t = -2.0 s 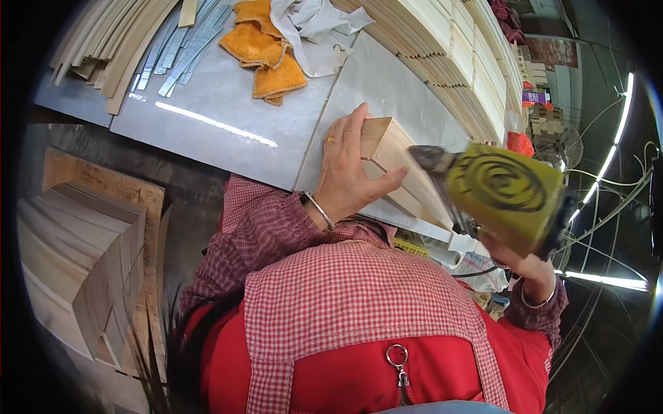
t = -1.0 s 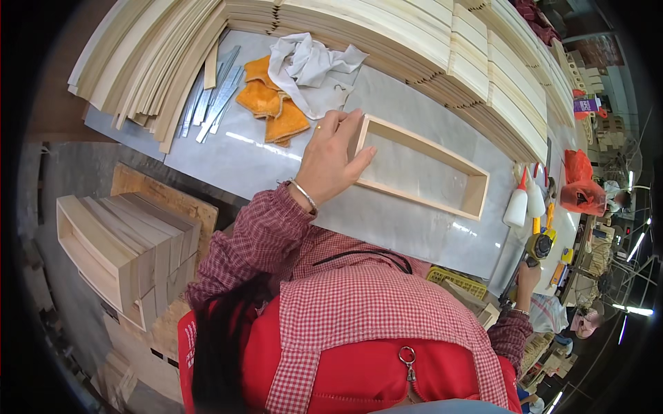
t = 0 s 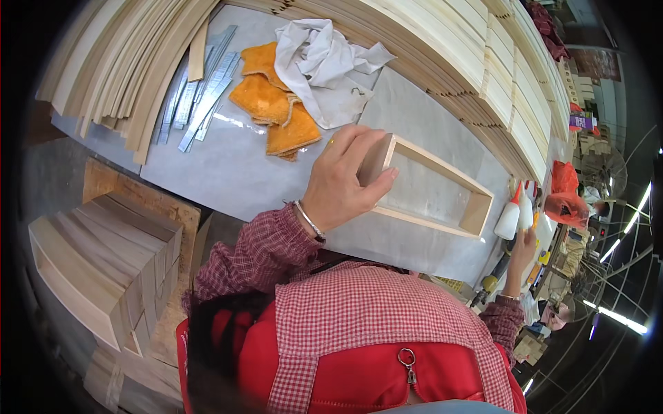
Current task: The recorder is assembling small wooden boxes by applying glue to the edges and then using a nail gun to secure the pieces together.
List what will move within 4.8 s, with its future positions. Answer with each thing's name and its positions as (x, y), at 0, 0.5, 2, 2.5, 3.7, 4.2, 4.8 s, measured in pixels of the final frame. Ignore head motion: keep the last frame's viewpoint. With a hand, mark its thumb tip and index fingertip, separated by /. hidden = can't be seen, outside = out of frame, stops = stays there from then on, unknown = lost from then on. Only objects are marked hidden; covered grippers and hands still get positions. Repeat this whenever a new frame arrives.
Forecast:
rectangular wooden box frame: (430, 188) (422, 194) (427, 183) (430, 158) (411, 145) (416, 188) (409, 193)
left hand: (386, 171)/(386, 136) (390, 155)/(396, 135) (323, 150)/(319, 136) (359, 50)/(329, 75) (363, 63)/(340, 86) (341, 174)/(337, 165) (299, 166)/(304, 159)
right hand: (518, 230)/(526, 227) (481, 189)/(480, 178) (478, 234)/(471, 220) (498, 180)/(484, 175) (494, 184)/(484, 171) (476, 239)/(466, 233) (497, 219)/(507, 221)

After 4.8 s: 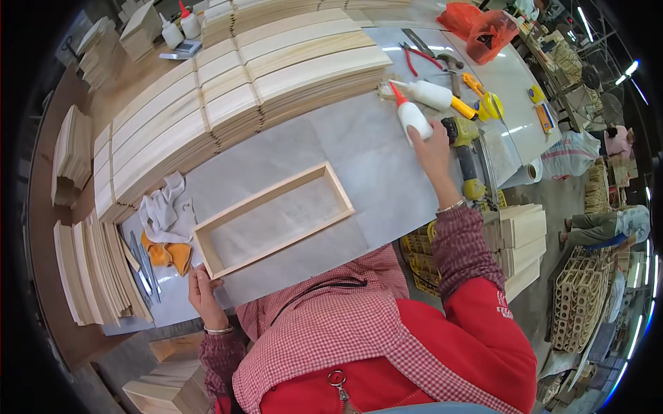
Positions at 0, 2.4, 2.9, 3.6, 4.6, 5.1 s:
white glue bottle with red nozzle: (413, 119) (234, 185) (282, 167) (386, 144) (422, 196) (262, 245)
right hand: (410, 131)/(426, 120) (253, 166)/(261, 138) (307, 149)/(313, 123) (407, 134)/(415, 117) (448, 189)/(451, 164) (308, 221)/(313, 178)

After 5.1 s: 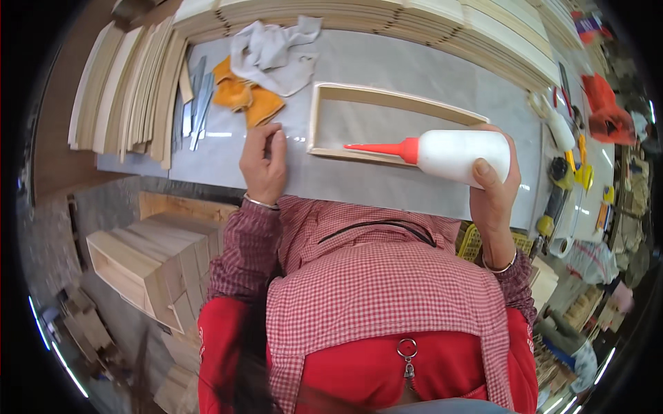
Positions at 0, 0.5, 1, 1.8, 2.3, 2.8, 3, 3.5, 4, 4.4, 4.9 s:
white glue bottle with red nozzle: (456, 156) (413, 146) (496, 181) (550, 213) (543, 144) stops
wide wooden panel: hidden hidden hidden hidden hidden (121, 72) (138, 59) (180, 52) (265, 51) (379, 76) (381, 82)
left hand: (277, 136)/(277, 128) (280, 137)/(279, 130) (277, 136)/(276, 128) (264, 134)/(264, 127) (255, 136)/(256, 130) (117, 114)/(107, 116) (112, 121)/(103, 123) (225, 41)/(217, 34) (138, 73)/(139, 54) (280, 114)/(268, 69) (270, 119)/(256, 83)
right hand: (471, 161)/(483, 126) (442, 151)/(460, 114) (504, 186)/(519, 159) (548, 217)/(552, 205) (546, 153)/(543, 159) (538, 155)/(549, 156) (535, 182)/(548, 178) (524, 192)/(535, 186) (512, 125)/(498, 126) (504, 146)/(498, 134) (498, 144)/(495, 130)

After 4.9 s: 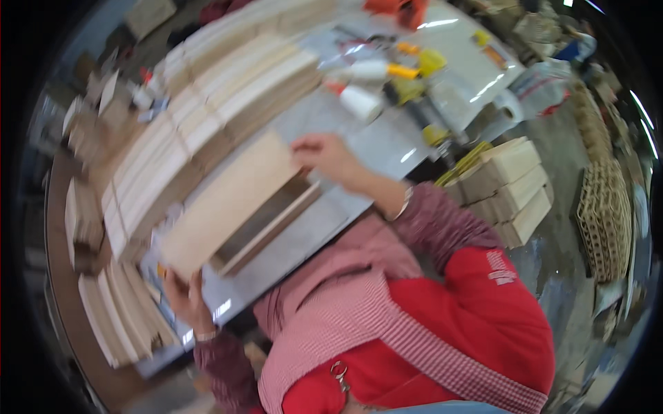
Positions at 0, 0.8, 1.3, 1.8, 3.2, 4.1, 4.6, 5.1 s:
wide wooden panel: (230, 202) (257, 221) (259, 219) (252, 218) stops
narrow wooden strip: hidden hidden hidden hidden (129, 301) (233, 210) (228, 195) (231, 196)
left hand: (193, 275)/(172, 263) (232, 276)/(209, 267) (228, 276)/(215, 271) (219, 277)/(211, 273) (156, 323)/(154, 327) (200, 262)/(189, 249) (186, 247)/(184, 242) (189, 250)/(187, 245)
right hand: (297, 162)/(290, 156) (322, 178)/(317, 170) (331, 181)/(326, 177) (326, 185)/(320, 179) (345, 159)/(338, 154) (285, 155)/(278, 154) (286, 144)/(281, 142) (288, 149)/(284, 146)

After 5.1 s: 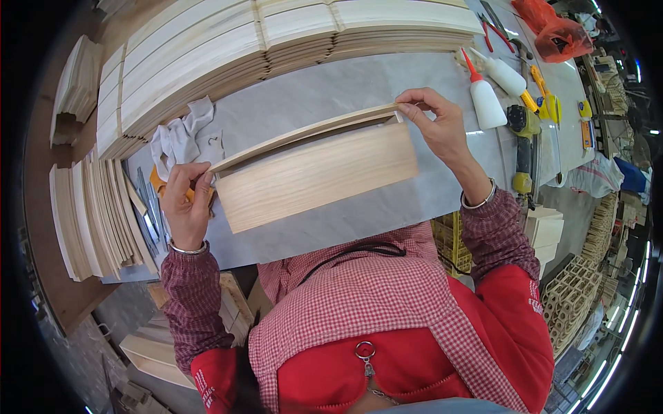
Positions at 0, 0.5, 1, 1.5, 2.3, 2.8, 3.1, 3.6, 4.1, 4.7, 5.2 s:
rectangular wooden box frame: (309, 143) (309, 143) (309, 143) hidden hidden hidden hidden hidden hidden hidden (385, 146)
wide wooden panel: (319, 176) (319, 176) (319, 176) (319, 176) (315, 178) (315, 175) (315, 176) (321, 176) (321, 175) (334, 168) (348, 166)
narrow wooden strip: (302, 129) (301, 131) (303, 132) (307, 137) (306, 140) (303, 138) (305, 138) (309, 137) (309, 135) (332, 127) (337, 126)
left hand: (207, 176)/(207, 168) (206, 177)/(207, 170) (204, 173)/(204, 166) (210, 170)/(211, 165) (219, 184)/(216, 172) (228, 193)/(222, 179) (227, 193)/(221, 179) (220, 194)/(218, 181) (223, 194)/(205, 176) (350, 194)/(336, 127) (341, 201)/(325, 131)
right hand: (405, 108)/(401, 102) (406, 109)/(401, 101) (406, 105)/(400, 99) (404, 107)/(400, 106) (417, 117)/(411, 113) (420, 135)/(416, 122) (419, 140)/(415, 126) (411, 141)/(407, 126) (405, 140)/(402, 123) (406, 139)/(401, 122) (413, 175)/(406, 158)

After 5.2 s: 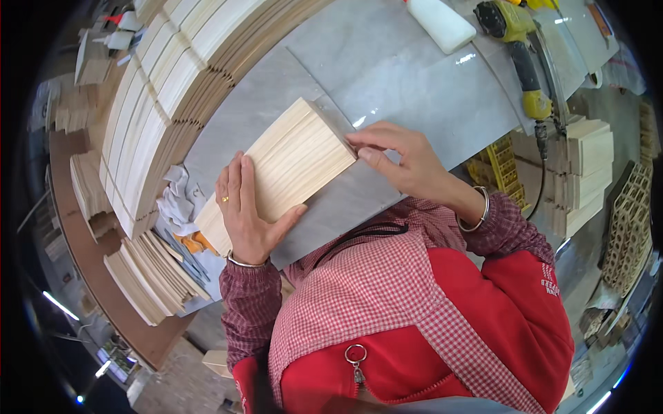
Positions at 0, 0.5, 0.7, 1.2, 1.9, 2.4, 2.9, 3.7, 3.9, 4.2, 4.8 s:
rectangular wooden box frame: (329, 132) (323, 129) (322, 129) (326, 128) (322, 126) (313, 112) (324, 121) hidden hidden hidden hidden
wide wooden panel: (287, 178) (285, 178) (286, 178) (287, 177) (283, 176) (281, 181) (283, 176) (279, 183) (280, 184) (281, 184) (275, 187)
narrow wooden strip: (259, 147) (262, 141) (263, 140) (260, 143) (256, 147) (255, 150) (255, 145) (247, 153) stops
left hand: (307, 206)/(253, 156) (302, 210)/(247, 161) (304, 211)/(249, 162) (306, 208)/(250, 160) (307, 209)/(250, 161) (308, 211)/(253, 161) (305, 203)/(249, 156) (227, 258)/(215, 247) (230, 260)/(221, 250) (231, 258)/(221, 249) (297, 210)/(239, 170)
right hand: (367, 153)/(351, 137) (357, 167)/(352, 155) (357, 167)/(352, 156) (361, 167)/(355, 156) (353, 147)/(343, 125) (326, 138)/(316, 116) (342, 127)/(328, 107) (370, 162)/(355, 145) (369, 163)/(356, 150) (369, 162)/(355, 150) (344, 136)/(336, 114)

